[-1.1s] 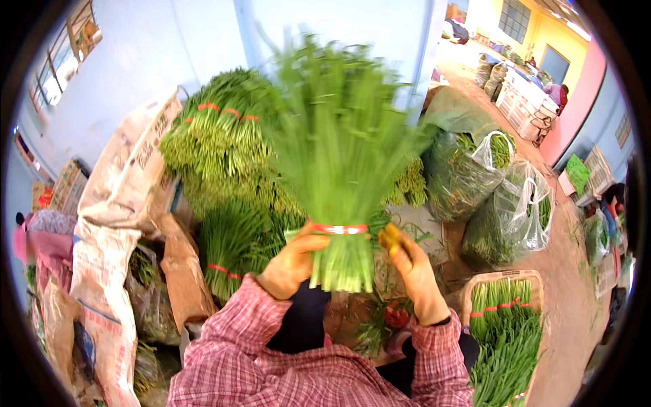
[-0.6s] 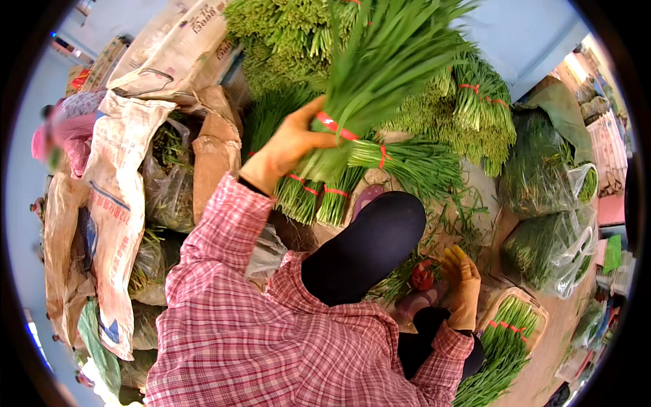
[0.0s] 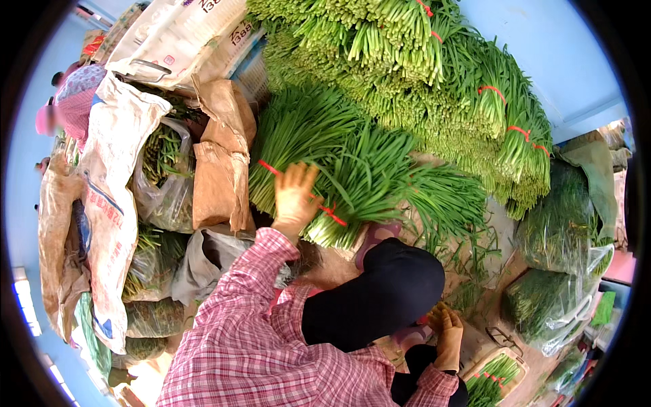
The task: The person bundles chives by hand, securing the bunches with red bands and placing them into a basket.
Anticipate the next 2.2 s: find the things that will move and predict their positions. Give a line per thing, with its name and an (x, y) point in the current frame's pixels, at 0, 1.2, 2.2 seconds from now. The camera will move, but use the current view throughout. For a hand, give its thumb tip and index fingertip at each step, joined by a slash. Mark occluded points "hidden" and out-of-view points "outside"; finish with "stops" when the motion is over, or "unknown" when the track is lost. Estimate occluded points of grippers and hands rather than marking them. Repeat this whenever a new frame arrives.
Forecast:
large chive bunch with red band: (358, 188) (350, 174) (347, 172)
dark green chive bunch with red band: (290, 142) (290, 142) (264, 139)
left hand: (317, 199)/(310, 163) (327, 190)/(329, 192) (266, 172)/(258, 155)
right hand: (444, 309)/(441, 304) (426, 314)/(424, 310) (414, 312)/(416, 306)

